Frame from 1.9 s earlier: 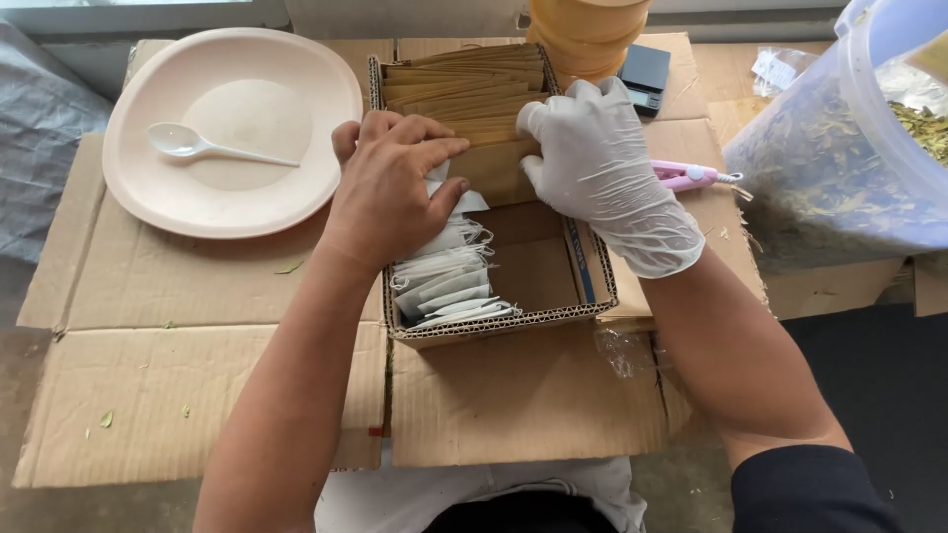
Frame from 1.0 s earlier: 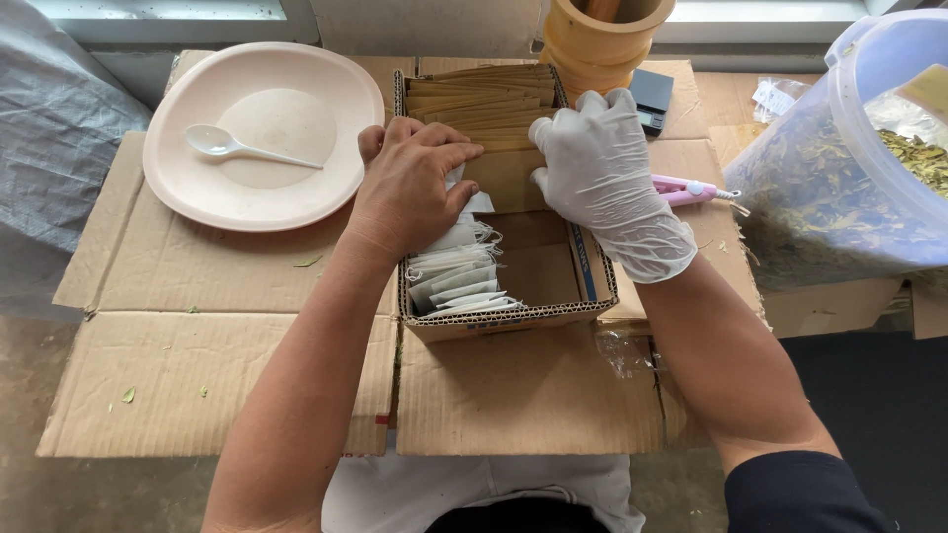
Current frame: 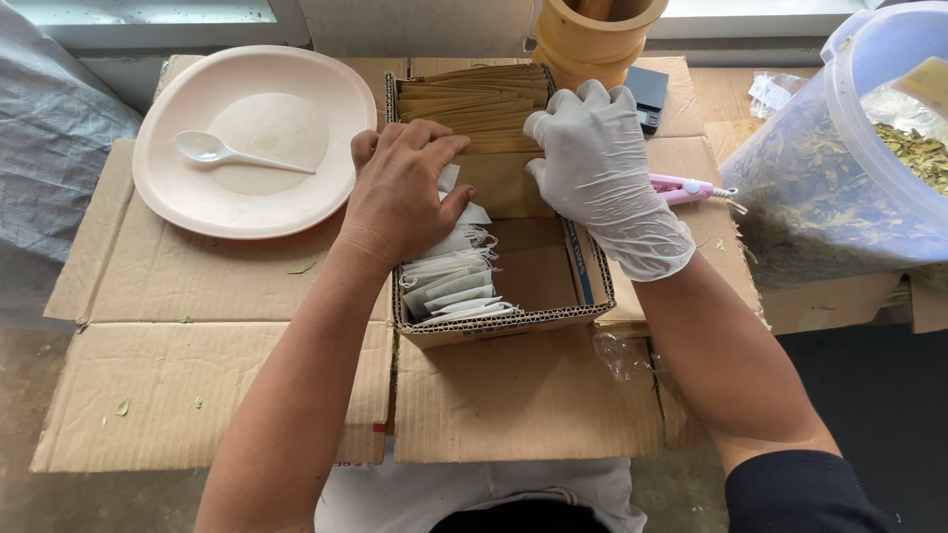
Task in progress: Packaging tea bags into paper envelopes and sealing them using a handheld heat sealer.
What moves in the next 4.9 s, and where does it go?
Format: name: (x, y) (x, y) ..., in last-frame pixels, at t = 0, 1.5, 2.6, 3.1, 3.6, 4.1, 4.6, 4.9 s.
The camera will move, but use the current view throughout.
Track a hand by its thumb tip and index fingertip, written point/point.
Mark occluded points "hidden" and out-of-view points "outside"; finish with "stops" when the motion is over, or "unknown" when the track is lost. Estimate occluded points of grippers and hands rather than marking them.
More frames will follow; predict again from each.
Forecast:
stack of brown paper envelopes: (477, 120) (482, 123) (492, 121) (491, 119) (492, 117) (493, 115) (500, 116) (500, 117)
left hand: (469, 190)/(467, 144) (450, 147)/(418, 90) (495, 142)/(465, 86) (493, 141)/(441, 84) (500, 140)/(453, 80) (491, 137)/(465, 82) (510, 141)/(485, 81) (507, 146)/(483, 84)
right hand: (535, 164)/(537, 131) (521, 199)/(523, 110) (525, 197)/(531, 102) (522, 192)/(524, 100) stops

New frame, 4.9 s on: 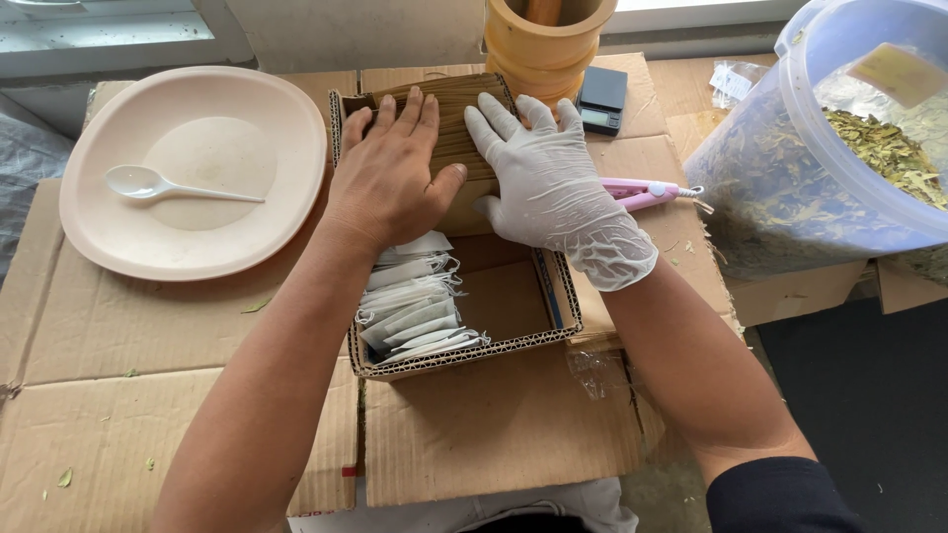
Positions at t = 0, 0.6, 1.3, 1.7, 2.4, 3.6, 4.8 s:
left hand: (460, 164)/(431, 99) (455, 168)/(386, 93) (425, 153)/(392, 93) (424, 159)/(399, 96) (418, 149)/(403, 125) (417, 141)/(419, 100) (449, 210)/(450, 146)

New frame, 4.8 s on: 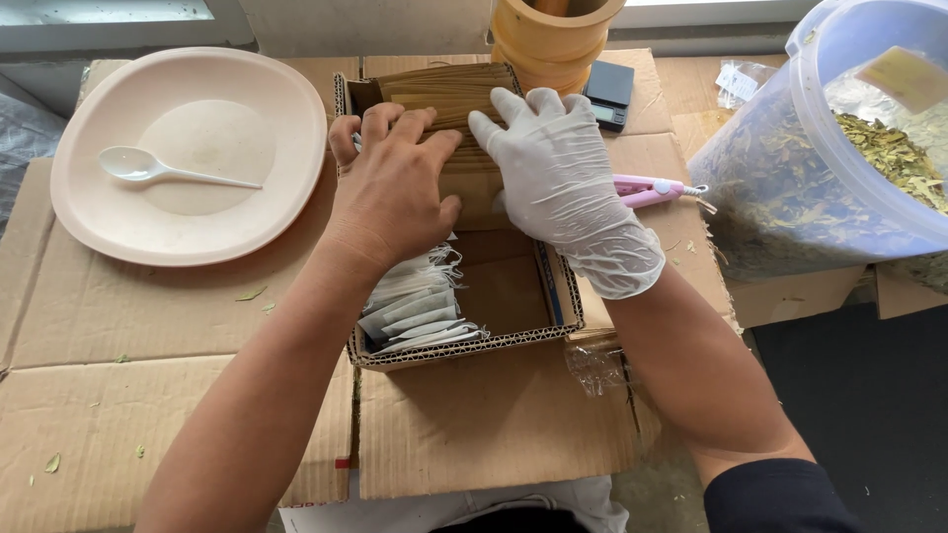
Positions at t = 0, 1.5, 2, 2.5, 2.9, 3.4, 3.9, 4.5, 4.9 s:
white tea bag: hidden (423, 226) (414, 232) (425, 222) (432, 198) (479, 235) (488, 229) stops
left hand: (452, 203)/(454, 138) (429, 190)/(421, 158) (368, 242)/(403, 224) (401, 213)/(424, 206) (406, 181)/(402, 174) (455, 232)/(452, 204) (461, 225)/(458, 206) (457, 216)/(459, 202) (444, 211)/(444, 198)
right hand: (506, 197)/(482, 120) (478, 194)/(478, 107) (458, 236)/(436, 238) (460, 246)/(433, 227) (459, 194)/(427, 138) (494, 217)/(451, 180) (511, 204)/(483, 157) (506, 207)/(473, 161) (510, 216)/(481, 165)

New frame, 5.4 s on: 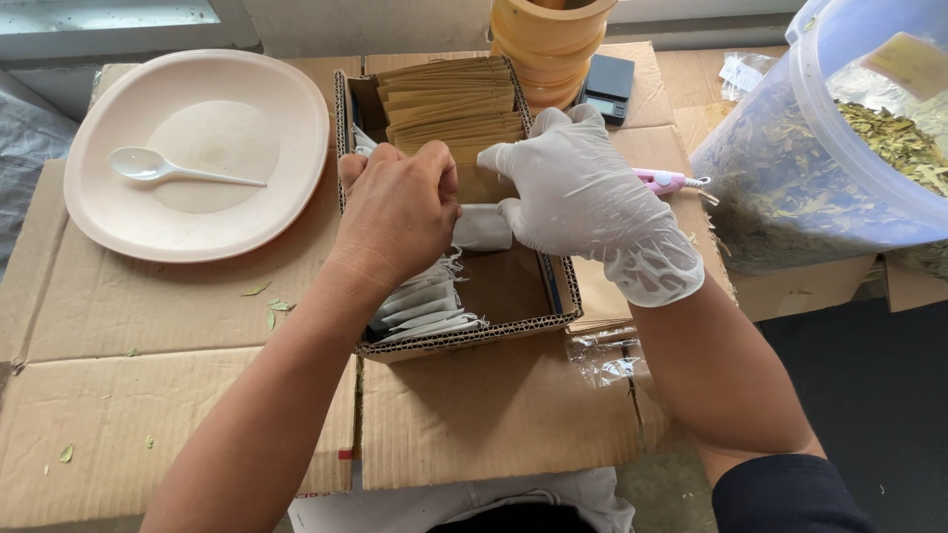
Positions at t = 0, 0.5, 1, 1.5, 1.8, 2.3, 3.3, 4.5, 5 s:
left hand: (445, 205)/(444, 198) (444, 191)/(439, 198) (443, 199)/(442, 203) (437, 209)/(437, 212) (444, 207)/(441, 209) (458, 194)/(446, 197) (431, 195)/(438, 190) (606, 184)/(604, 138) (595, 190)/(592, 163)
right hand: (503, 215)/(494, 179) (496, 223)/(493, 189) (501, 227)/(503, 188) (514, 225)/(450, 141) (520, 223)/(460, 126) (507, 212)/(463, 120) (506, 187)/(451, 134) (650, 161)/(647, 127) (661, 173)/(652, 140)

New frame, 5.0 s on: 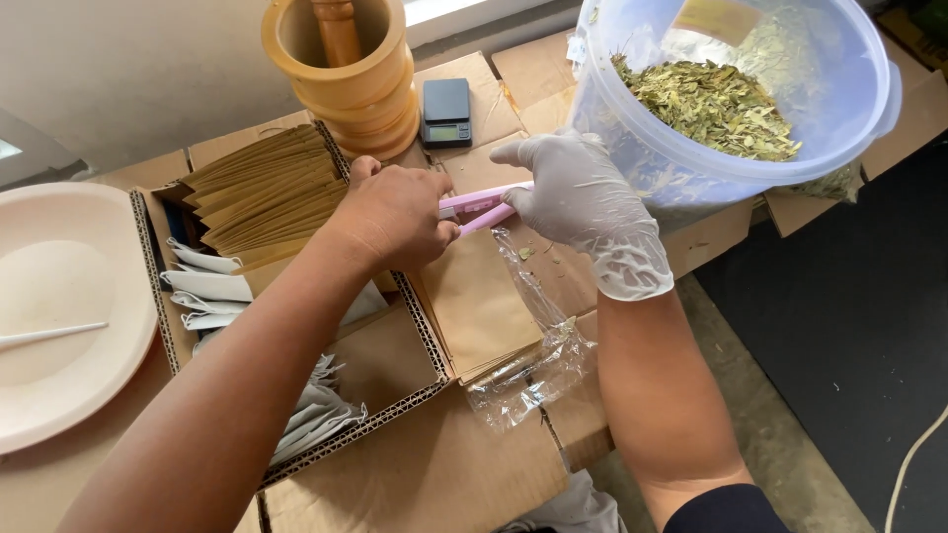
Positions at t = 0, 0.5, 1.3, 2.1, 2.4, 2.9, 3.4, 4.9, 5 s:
pink handheld heat sealer: (486, 207) (484, 210) (483, 207) (427, 180) (268, 272) (175, 320) (239, 298) (201, 297) (192, 298)
white tea bag: (364, 302) (364, 302) (364, 302) (364, 302) (364, 302) (346, 281) (352, 283) (269, 255) (266, 254)
left hand: (453, 228)/(448, 198) (462, 252)/(449, 233) (466, 234)/(450, 226) (421, 207)/(391, 150) (345, 269)/(288, 180) (291, 307)/(271, 300) (300, 278)/(294, 282) (204, 262)/(141, 272) (202, 262)/(138, 274)
right hand: (511, 194)/(494, 161) (501, 214)/(480, 169) (514, 213)/(471, 193) (476, 184)/(466, 145) (383, 261)/(356, 165) (326, 266)/(284, 201) (334, 266)/(316, 213) (300, 279)/(272, 205) (297, 279)/(268, 204)

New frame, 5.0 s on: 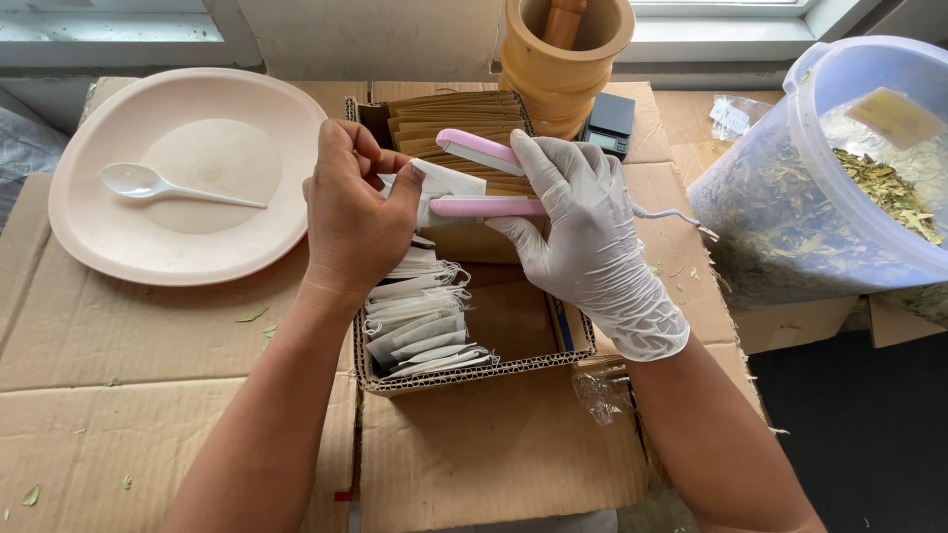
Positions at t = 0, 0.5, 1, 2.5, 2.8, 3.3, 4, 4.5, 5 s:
white tea bag: (447, 187) (456, 184) (460, 197) (466, 222) stops
left hand: (417, 170)/(374, 160) (425, 168)/(384, 157) (438, 183)/(397, 165) (445, 199)/(409, 173) (443, 200)/(406, 171) (449, 202)/(419, 177) (475, 210)/(456, 176) (469, 200)/(451, 173) (464, 195)/(447, 165)
right hand: (491, 213)/(516, 135) (496, 209)/(527, 132) (503, 207)/(530, 130) (495, 207)/(513, 155) (493, 211)/(509, 159) (500, 207)/(511, 167) (497, 208)/(511, 171) (498, 209)/(513, 164) (510, 199)/(534, 182)

